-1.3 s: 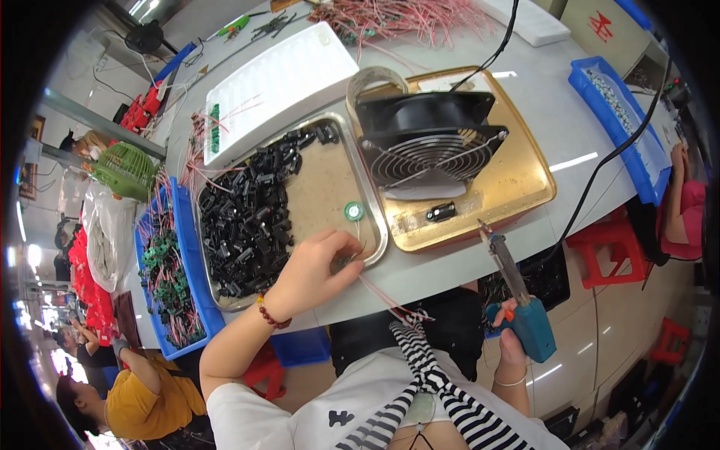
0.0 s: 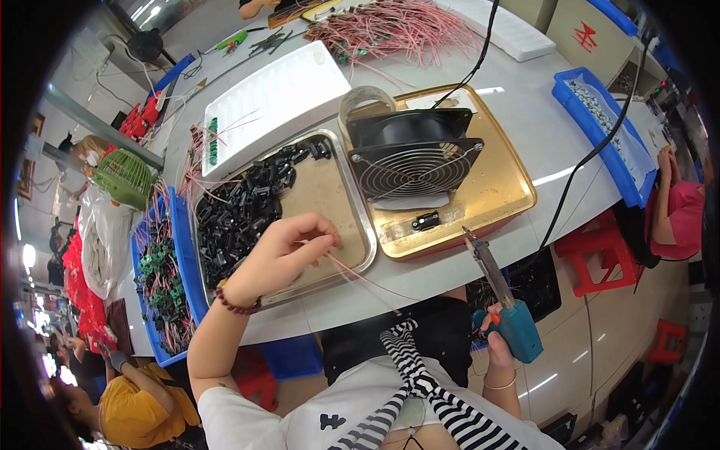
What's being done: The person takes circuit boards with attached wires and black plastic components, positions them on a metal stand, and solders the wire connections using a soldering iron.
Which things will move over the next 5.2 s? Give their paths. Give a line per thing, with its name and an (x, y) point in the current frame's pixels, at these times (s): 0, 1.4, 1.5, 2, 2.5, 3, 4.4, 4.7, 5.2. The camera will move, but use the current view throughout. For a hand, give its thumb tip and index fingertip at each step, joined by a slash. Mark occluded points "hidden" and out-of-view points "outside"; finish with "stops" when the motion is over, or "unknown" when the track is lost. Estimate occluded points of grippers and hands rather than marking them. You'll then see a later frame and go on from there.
teal soldering iron: (510, 312) (516, 309) (516, 310) (517, 310) (518, 311) (525, 312) (516, 309) (509, 305) (506, 306)
green circuit board with wires: (321, 245) (349, 293) (343, 296) (335, 289) (355, 242) (388, 223) hidden hidden hidden
left hand: (327, 238)/(332, 239) (347, 298)/(346, 303) (341, 299)/(342, 300) (345, 297)/(337, 296) (361, 247)/(374, 240) (406, 232)/(404, 226) (411, 221)/(413, 214) (409, 222)/(416, 210) (411, 228)/(423, 210)
right hand: (491, 331)/(490, 312) (493, 334)/(500, 305) (492, 334)/(499, 306) (493, 334)/(501, 306) (494, 332)/(500, 307) (502, 334)/(509, 308) (491, 331)/(495, 310) (483, 326)/(487, 313) (483, 327)/(485, 314)

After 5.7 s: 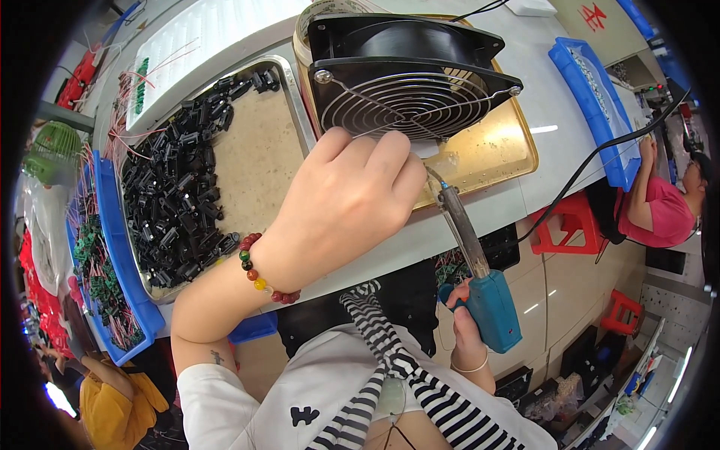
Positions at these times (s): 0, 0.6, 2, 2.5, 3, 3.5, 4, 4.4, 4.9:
left hand: (387, 184)/(388, 175) (380, 186)/(401, 161) (386, 184)/(388, 175) (366, 207)/(382, 187) (354, 199)/(355, 185) (364, 193)/(369, 186) (373, 195)/(378, 183) (374, 195)/(380, 182) (373, 196)/(385, 178)
right hand: (453, 305)/(454, 298) (450, 303)/(452, 299) (459, 309)/(470, 277) (464, 311)/(473, 281) (462, 312)/(468, 282) (461, 307)/(463, 293) stops

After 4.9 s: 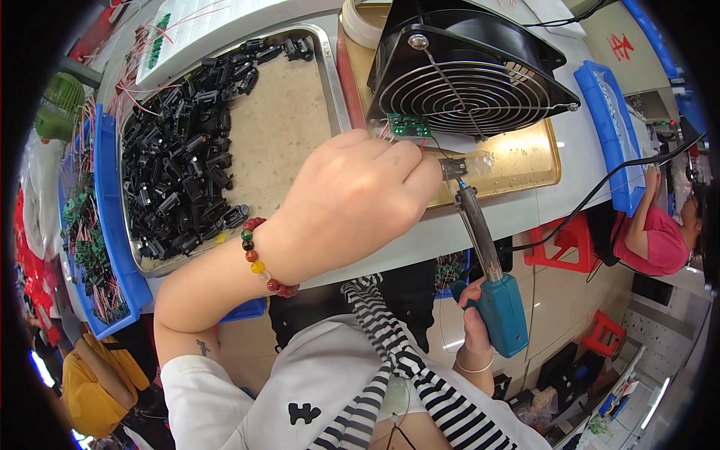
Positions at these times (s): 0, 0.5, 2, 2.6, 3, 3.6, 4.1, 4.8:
teal soldering iron: (495, 283) (504, 288) (528, 275) (532, 269) (530, 272) (529, 285) (532, 294) (525, 288)
green circuit board with wires: (409, 126) (410, 127) hidden (73, 148) (87, 155) hidden hidden hidden
black plastic component: (452, 169) (452, 169) (458, 175) (145, 148) hidden hidden hidden hidden
black plastic component: hidden hidden (311, 49) (311, 49) (311, 49) (311, 49) (303, 68) (338, 153)
left hand: (407, 184)/(425, 167) (408, 187)/(427, 166) (428, 229)/(429, 207) unknown
right hand: (464, 301)/(468, 297) (474, 314)/(481, 284) (494, 306)/(508, 271) (499, 300)/(514, 264) (497, 304)/(510, 269) (491, 312)/(509, 276) (499, 318)/(514, 284) (495, 313)/(505, 278)

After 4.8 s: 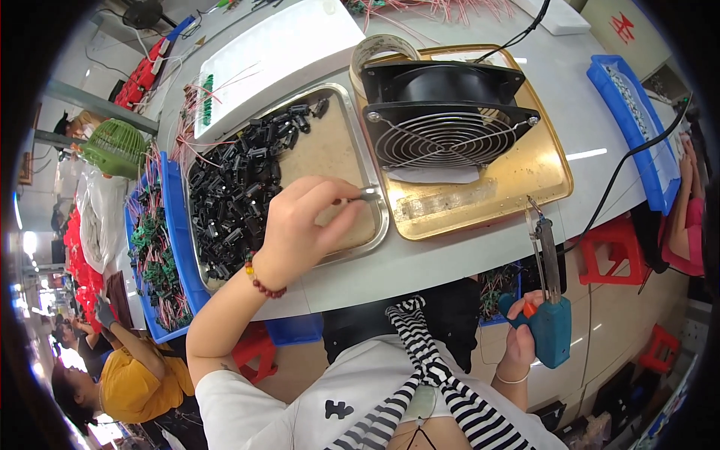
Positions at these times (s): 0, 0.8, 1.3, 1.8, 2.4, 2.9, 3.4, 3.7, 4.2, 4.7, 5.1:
black plastic component: (364, 193) (416, 209) stops
black plastic component: (321, 108) (321, 108) (326, 114) (399, 207) (456, 197) stops
green circuit board with wires: hidden hidden hidden hidden hidden hidden (191, 93) (128, 109) (170, 81) (183, 37) (191, 31)
left hand: (355, 206)/(351, 197) (364, 185)/(359, 181) (318, 122)/(321, 112) (378, 213)/(380, 197) (435, 210)/(441, 200) (218, 100)/(216, 103) (196, 114)/(192, 112) (127, 108)/(129, 106) (157, 86)/(158, 82) (179, 41)/(179, 39) (186, 33)/(189, 32)

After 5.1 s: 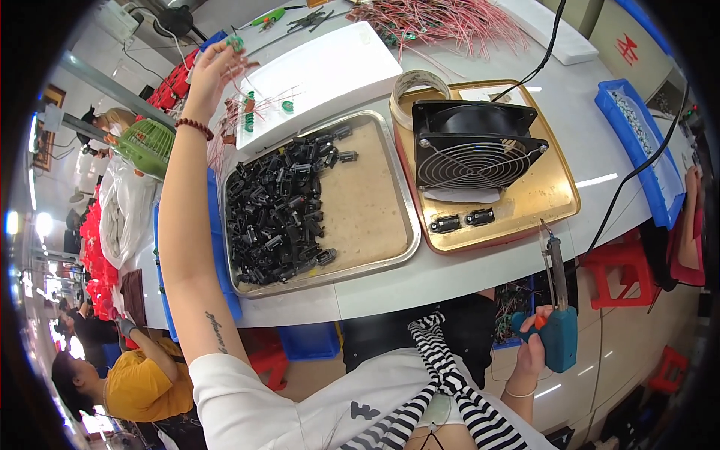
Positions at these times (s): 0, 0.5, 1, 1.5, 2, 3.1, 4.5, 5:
teal soldering iron: (560, 310) (560, 311) (561, 314) (560, 312) (560, 314) (558, 315) (542, 323) (521, 323)
green circuit board with wires: (235, 47) (224, 83) (176, 38) (381, 235) (390, 239) (416, 228) (338, 228) (338, 228)
left hand: (231, 48)/(233, 47) (215, 88)/(215, 88) (160, 55)/(168, 47) (372, 269)/(376, 261) (404, 256)/(385, 246) (433, 240)/(445, 224) (431, 223)/(433, 215) (428, 227)/(434, 218)
right hand: (531, 338)/(546, 306) (532, 338)/(545, 307) (532, 340)/(545, 309) (531, 339)/(543, 306) (532, 339)/(543, 308) (528, 339)/(544, 306) (514, 347)/(530, 315) (492, 344)/(497, 325)

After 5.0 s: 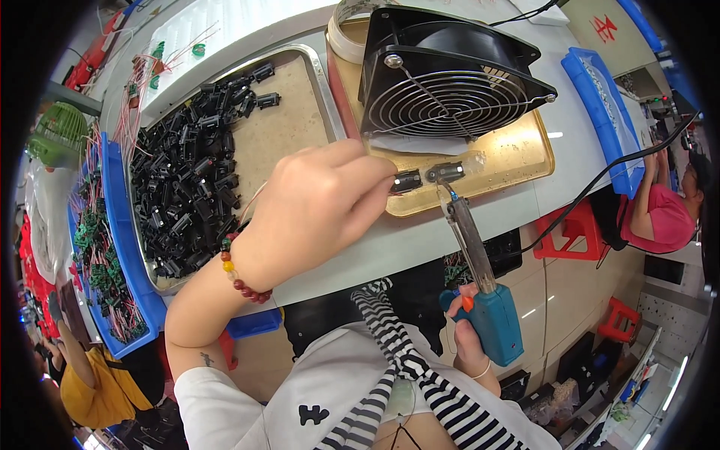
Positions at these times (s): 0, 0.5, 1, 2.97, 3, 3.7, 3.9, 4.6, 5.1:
green circuit board with wires: (257, 196) (263, 182) (264, 179) (263, 179) (263, 180) (350, 172) (357, 172) (375, 172) (348, 144)
left hand: (378, 185)/(385, 173) (373, 190)/(391, 170) (372, 195)/(392, 172) (377, 196)/(391, 172) (376, 197)/(391, 173) (354, 188)/(370, 177) (343, 191)/(366, 178) (363, 184)/(361, 174) (366, 182)/(360, 174)
right hand: (458, 318)/(460, 295) (446, 318)/(450, 307) (443, 319)/(447, 307) (456, 318)/(463, 286) (455, 317)/(462, 285) (458, 317)/(468, 283) (459, 317)/(468, 283) (456, 315)/(464, 291) (449, 313)/(459, 295)

